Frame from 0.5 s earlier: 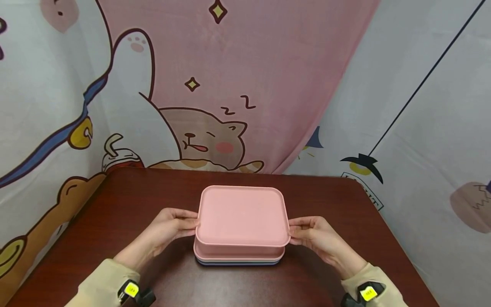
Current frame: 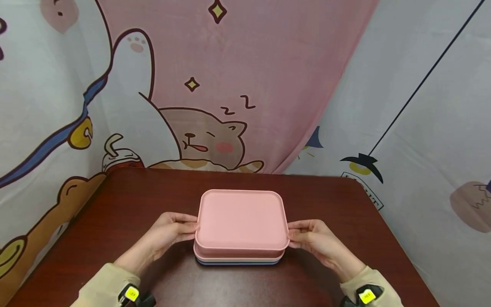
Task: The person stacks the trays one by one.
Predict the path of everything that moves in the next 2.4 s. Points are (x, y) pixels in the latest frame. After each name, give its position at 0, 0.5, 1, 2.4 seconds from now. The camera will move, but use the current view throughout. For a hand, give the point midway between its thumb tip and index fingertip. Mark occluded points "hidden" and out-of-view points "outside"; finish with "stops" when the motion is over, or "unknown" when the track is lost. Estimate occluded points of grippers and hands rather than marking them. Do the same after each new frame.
pink rectangular tray: (242, 219) (241, 224) (240, 228) (239, 229)
left hand: (204, 224) (203, 229) (203, 233) (203, 235)

